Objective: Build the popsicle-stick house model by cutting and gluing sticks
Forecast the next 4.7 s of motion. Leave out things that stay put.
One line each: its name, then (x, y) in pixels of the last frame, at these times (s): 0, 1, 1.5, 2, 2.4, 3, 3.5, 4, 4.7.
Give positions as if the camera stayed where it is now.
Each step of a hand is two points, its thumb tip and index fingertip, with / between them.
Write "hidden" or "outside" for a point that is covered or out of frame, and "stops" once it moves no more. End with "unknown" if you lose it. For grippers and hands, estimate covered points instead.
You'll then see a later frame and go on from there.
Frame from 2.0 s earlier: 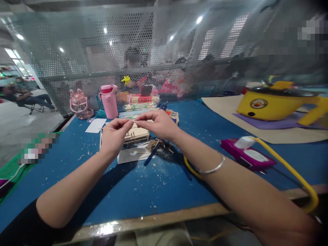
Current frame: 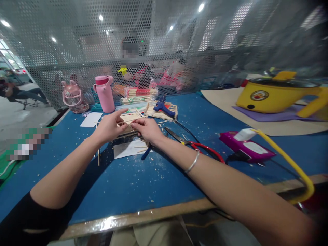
slim blue craft knife: (147, 152) (147, 152) (147, 152) (155, 145) (163, 137) (177, 124) (164, 147) stops
right hand: (131, 124)/(129, 127) (131, 130)/(128, 124) (128, 129)/(127, 123) (149, 150)/(143, 150) (153, 152)/(149, 154) (189, 134)/(181, 137) (144, 120)/(132, 115) (134, 125)/(128, 120) (133, 126)/(127, 118)

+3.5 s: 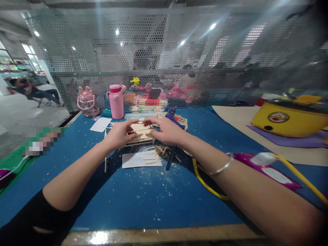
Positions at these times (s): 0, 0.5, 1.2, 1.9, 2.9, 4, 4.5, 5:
red and yellow handled scissors: (195, 163) (195, 163) (195, 163) (195, 163) (195, 163) (214, 161) (191, 120) (207, 139)
small wooden stick: (139, 131) (139, 134) (138, 132) (139, 134) (152, 145) (140, 136) (143, 140) (142, 140)
left hand: (137, 135)/(139, 121) (135, 136)/(138, 123) (135, 139)/(138, 119) (136, 136)/(138, 131) (152, 145)/(153, 143) (144, 137)/(143, 136) (146, 139)/(145, 138) (146, 141)/(145, 140)
right hand: (154, 132)/(143, 125) (144, 135)/(138, 129) (142, 135)/(137, 127) (141, 134)/(137, 119) (147, 148)/(145, 160) (260, 172)/(232, 161) (180, 139)/(177, 116) (205, 150)/(200, 139)

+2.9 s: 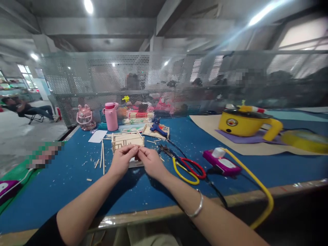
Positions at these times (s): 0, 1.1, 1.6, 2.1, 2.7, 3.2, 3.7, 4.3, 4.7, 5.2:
red and yellow handled scissors: (175, 159) (184, 157) (162, 128) (178, 141) (174, 155) (163, 151) (162, 154) (160, 148) (161, 150) (160, 145)
small wooden stick: (138, 148) (130, 142) (132, 144) (132, 145) (128, 142) (131, 145) (129, 143) (132, 145) (126, 140) (123, 140)
left hand: (138, 147)/(140, 146) (133, 142)/(132, 142) (134, 143)/(134, 143) (134, 145)/(134, 144) (130, 142)/(131, 142) (133, 144)/(134, 145) (131, 142)/(131, 142) (133, 144)/(134, 145) (126, 143)/(129, 141) (124, 141)/(125, 141)
right hand: (135, 149)/(134, 159) (208, 159)/(195, 155) (157, 141)/(155, 126) (178, 149)/(175, 142) (184, 163)/(175, 155) (168, 157)/(161, 150) (168, 161)/(162, 155) (163, 157)/(159, 150) (166, 159)/(160, 153) (161, 155)/(157, 149)

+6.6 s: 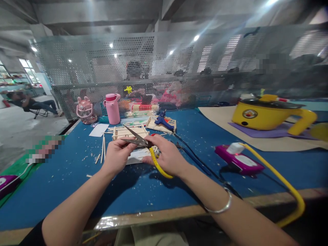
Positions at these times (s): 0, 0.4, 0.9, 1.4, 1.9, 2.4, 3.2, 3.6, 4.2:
right hand: (142, 159)/(143, 139) (142, 159)/(144, 139) (144, 160)/(144, 141) (143, 160)/(145, 140) (142, 163)/(142, 141) (142, 162)/(142, 141) (143, 161)/(143, 140) (143, 164)/(143, 142) (145, 150)/(146, 144)

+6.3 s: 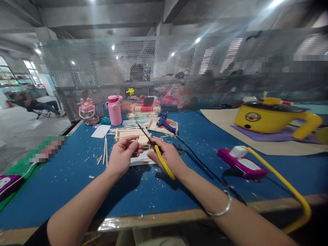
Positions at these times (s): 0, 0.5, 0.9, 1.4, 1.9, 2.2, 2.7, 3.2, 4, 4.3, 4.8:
red and yellow handled scissors: (154, 146) (161, 142) (161, 141) (179, 141) (177, 153) stops
blue hot glue gun: (164, 122) (164, 122) (164, 122) (164, 122) (164, 122) (162, 122) (165, 116) (179, 114) (152, 132) stops
small wooden stick: (140, 143) (147, 149) (147, 147) (132, 139) (118, 133) (122, 136) (120, 138) (121, 139) stops
left hand: (140, 141)/(138, 138) (149, 150)/(145, 149) (146, 150)/(148, 147) (129, 137)/(132, 139) (117, 132)/(120, 135) (121, 135)/(123, 138) (117, 138)/(121, 139) (118, 139)/(122, 139) (120, 140)/(124, 142) (120, 141)/(123, 145) (120, 141)/(123, 147)
right hand: (145, 154)/(147, 146) (149, 147)/(150, 140) (151, 147)/(150, 140) (179, 154)/(177, 145) (175, 145)/(178, 145) (167, 126)/(168, 125) (166, 120)/(168, 123) (183, 113)/(177, 115) (167, 142)/(167, 146) stops

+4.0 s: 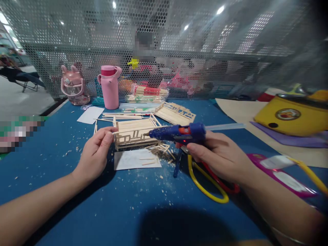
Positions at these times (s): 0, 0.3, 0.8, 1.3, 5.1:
blue hot glue gun: (179, 134) (177, 134) (179, 133) (181, 133) (212, 91)
small wooden stick: (115, 133) (115, 132) (115, 133) (116, 132) (107, 130)
left hand: (112, 133)/(118, 135) (112, 134)/(117, 140) (112, 134)/(117, 142) (112, 134)/(119, 140) (103, 131)/(111, 130)
right hand: (187, 143)/(184, 149) (183, 144)/(178, 148) (185, 144)/(180, 146) (185, 143)/(180, 145) (206, 104)/(207, 89)

